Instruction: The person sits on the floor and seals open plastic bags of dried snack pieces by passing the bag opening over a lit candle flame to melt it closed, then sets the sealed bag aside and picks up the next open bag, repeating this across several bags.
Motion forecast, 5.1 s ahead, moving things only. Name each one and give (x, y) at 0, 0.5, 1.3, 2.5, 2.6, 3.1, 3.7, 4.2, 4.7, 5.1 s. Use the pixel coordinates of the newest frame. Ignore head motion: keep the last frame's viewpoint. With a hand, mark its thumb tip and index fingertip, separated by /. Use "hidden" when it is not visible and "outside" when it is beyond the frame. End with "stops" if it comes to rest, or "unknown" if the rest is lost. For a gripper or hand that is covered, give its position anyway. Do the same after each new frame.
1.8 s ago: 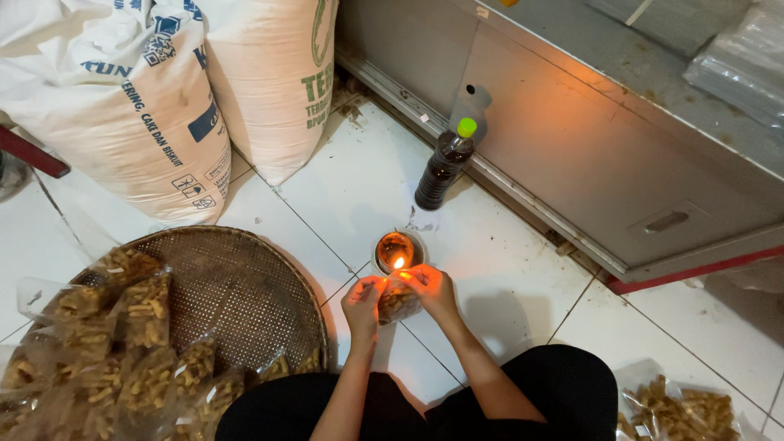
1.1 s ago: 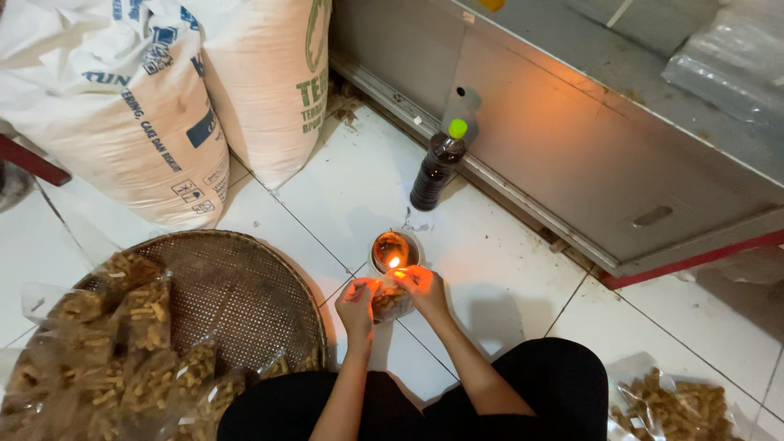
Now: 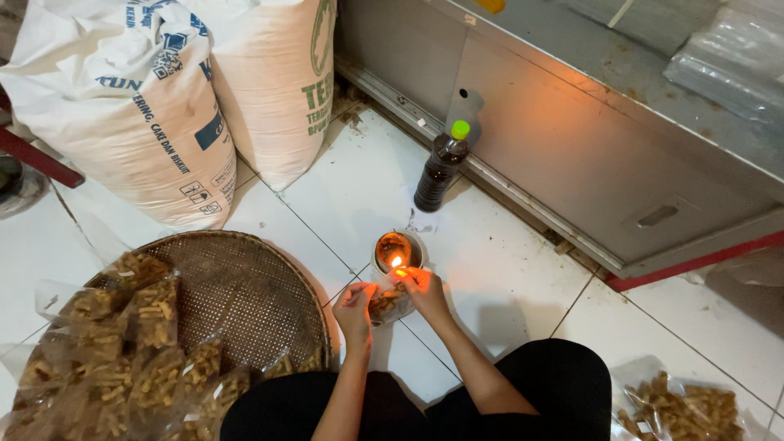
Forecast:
clear plastic bag of snack sticks: (388, 304) (386, 307) (397, 309) (415, 297) stops
left hand: (371, 282)/(371, 281) (365, 283)/(367, 283) (389, 291)/(388, 290) (399, 277)/(397, 276) stops
right hand: (398, 269)/(390, 270) (395, 271)/(389, 278) (404, 300)/(406, 286) (419, 269)/(416, 274) (421, 268)/(416, 273) (423, 268)/(418, 273) (428, 265)/(422, 273) (436, 261)/(428, 271) (439, 264)/(434, 273) (442, 267)/(439, 275)

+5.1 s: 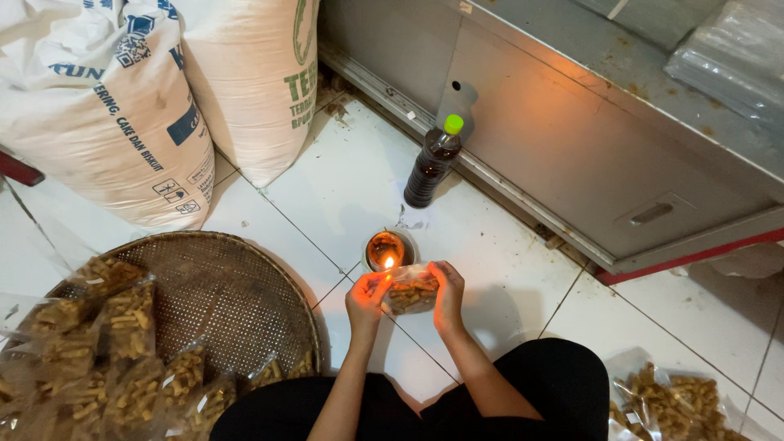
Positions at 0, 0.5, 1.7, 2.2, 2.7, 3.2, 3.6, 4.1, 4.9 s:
clear plastic bag of snack sticks: (409, 292) (412, 290) (409, 295) (427, 307) hidden hidden hidden hidden hidden
clear plastic bag of snack sticks: (185, 371) (185, 371) (185, 371) (185, 371) (185, 371) (173, 376) (289, 329) (380, 351) (409, 311)
left hand: (387, 275)/(388, 272) (388, 274)/(389, 271) (401, 281)/(403, 277) (405, 302)/(402, 294) (195, 359)/(168, 359) (167, 372)/(153, 365) (263, 332)/(258, 327) (376, 305)/(382, 309) (412, 338)/(406, 299)
right hand: (432, 263)/(429, 270) (436, 264)/(432, 274) (411, 277)/(417, 267) (455, 300)/(456, 296) (747, 346)/(746, 348) unknown

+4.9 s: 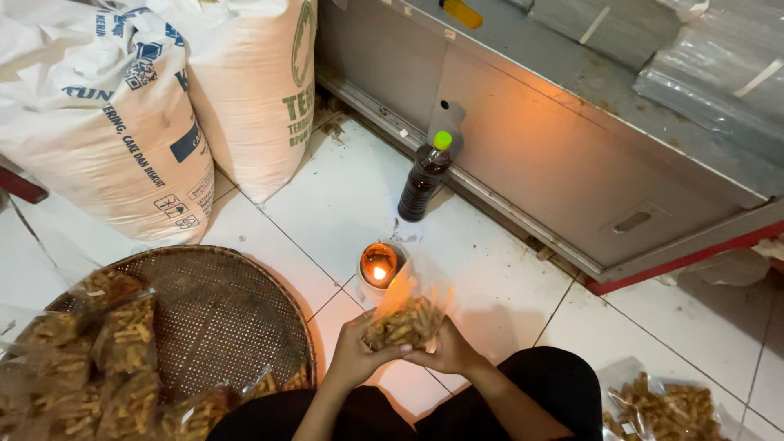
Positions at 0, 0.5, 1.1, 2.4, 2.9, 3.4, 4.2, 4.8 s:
clear plastic bag of snack sticks: (403, 322) (400, 321) (403, 341) (396, 336) (397, 330) (396, 323) (391, 312) (390, 309)
left hand: (407, 350)/(401, 312) (412, 342)/(404, 309) (408, 335)/(403, 317) (361, 303)/(372, 308) (381, 300)/(375, 292) (385, 295)/(385, 297) (383, 290)/(383, 286) (380, 287)/(380, 284)
right hand: (403, 354)/(403, 308) (414, 337)/(414, 308) (418, 316)/(415, 316) (425, 298)/(413, 299) (419, 300)/(407, 301) (424, 296)/(410, 297) (394, 288)/(395, 286) (389, 283)/(393, 283)

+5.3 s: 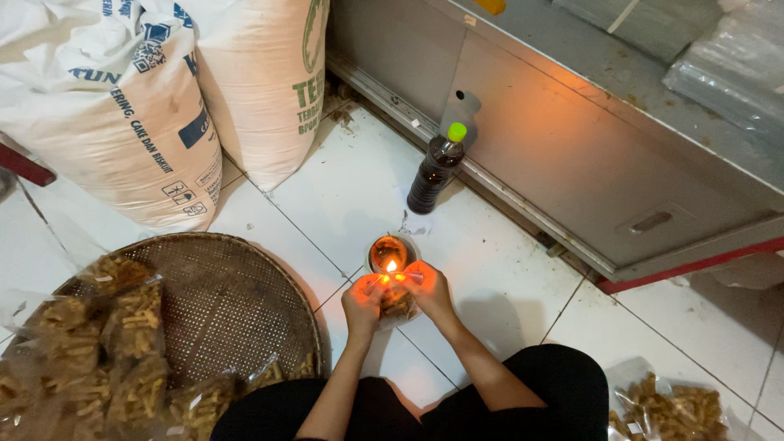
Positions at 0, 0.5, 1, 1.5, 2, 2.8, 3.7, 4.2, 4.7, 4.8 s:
left hand: (384, 280)/(386, 275) (381, 281)/(383, 278) (378, 282)/(380, 282) (369, 283)/(373, 283) (363, 284)/(368, 288) (357, 284)/(363, 289) (355, 288)/(361, 290) (393, 296)/(391, 295) (388, 285)/(388, 284) (388, 282)/(387, 282)
right hand: (396, 274)/(404, 277) (397, 277)/(400, 276) (396, 275)/(398, 273) (393, 277)/(396, 276) (392, 275)/(395, 275) (395, 273)/(389, 274) (395, 279)/(394, 276) (401, 294)/(404, 292) (414, 283)/(412, 282) (411, 279)/(410, 282)

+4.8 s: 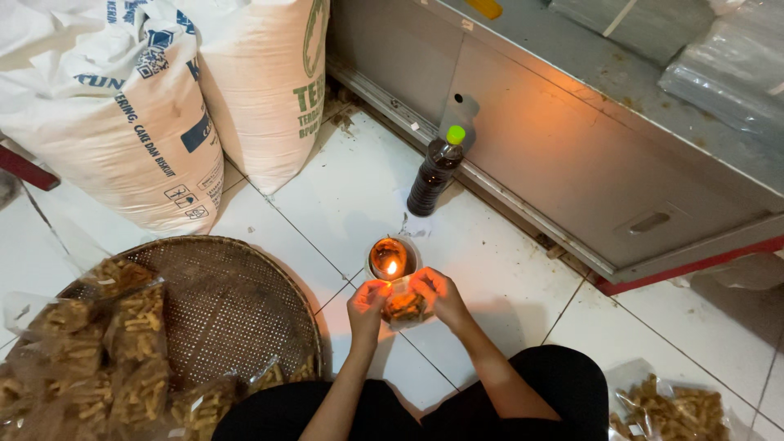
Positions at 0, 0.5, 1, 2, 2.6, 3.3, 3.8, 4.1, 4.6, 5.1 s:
clear plastic bag of snack sticks: (405, 304) (407, 298) (409, 298) (413, 297) (416, 299) (417, 301) (417, 301) (417, 301) (410, 307) (432, 327)
left hand: (389, 285)/(388, 285) (388, 279)/(388, 280) (389, 281)/(389, 282) (390, 282)/(391, 280) (391, 282)/(392, 278) (393, 282)/(394, 278) (392, 281)/(396, 278) (394, 280)/(397, 279) (409, 297)/(412, 290) (388, 313)/(385, 296)
right hand: (412, 281)/(410, 284) (416, 274)/(413, 278) (422, 270)/(417, 278) (434, 269)/(432, 279) (438, 275)/(435, 280) (443, 276)/(439, 283) (444, 276)/(440, 283) (445, 275)/(441, 282) (409, 295)/(413, 289) (476, 314)/(473, 309)

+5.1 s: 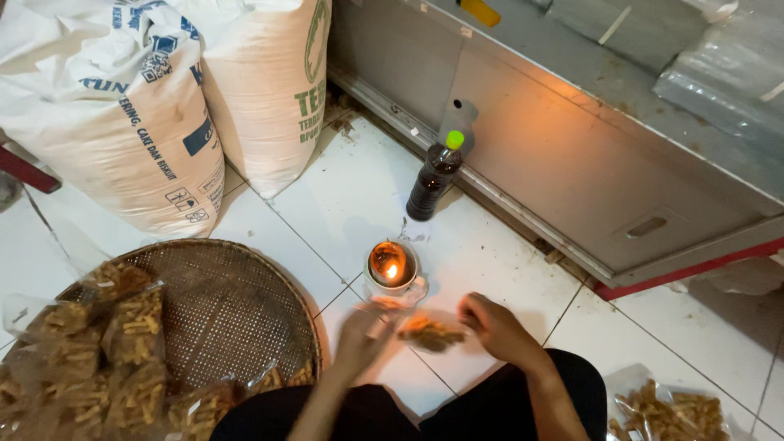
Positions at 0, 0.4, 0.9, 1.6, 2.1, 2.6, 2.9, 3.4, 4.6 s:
clear plastic bag of snack sticks: (431, 332) (725, 376) hidden hidden hidden hidden hidden hidden hidden
clear plastic bag of snack sticks: (137, 323) (137, 323) (141, 321) (349, 348) (404, 335) (397, 321) (411, 364) (404, 323) (393, 340)
left hand: (387, 317)/(384, 300) (139, 333)/(93, 340) (104, 330)/(97, 319) (314, 328)/(321, 310) (391, 364)/(382, 294) (403, 351)/(393, 309) (401, 380)/(417, 343) (405, 352)/(399, 311) (381, 316)/(391, 306)
right hand: (475, 319)/(472, 314) (742, 377)/(735, 373) outside (423, 355)/(417, 294) (410, 344)/(397, 319) (407, 352)/(406, 322) (429, 372)/(402, 323) (412, 343)/(422, 318) (409, 328)/(404, 313)

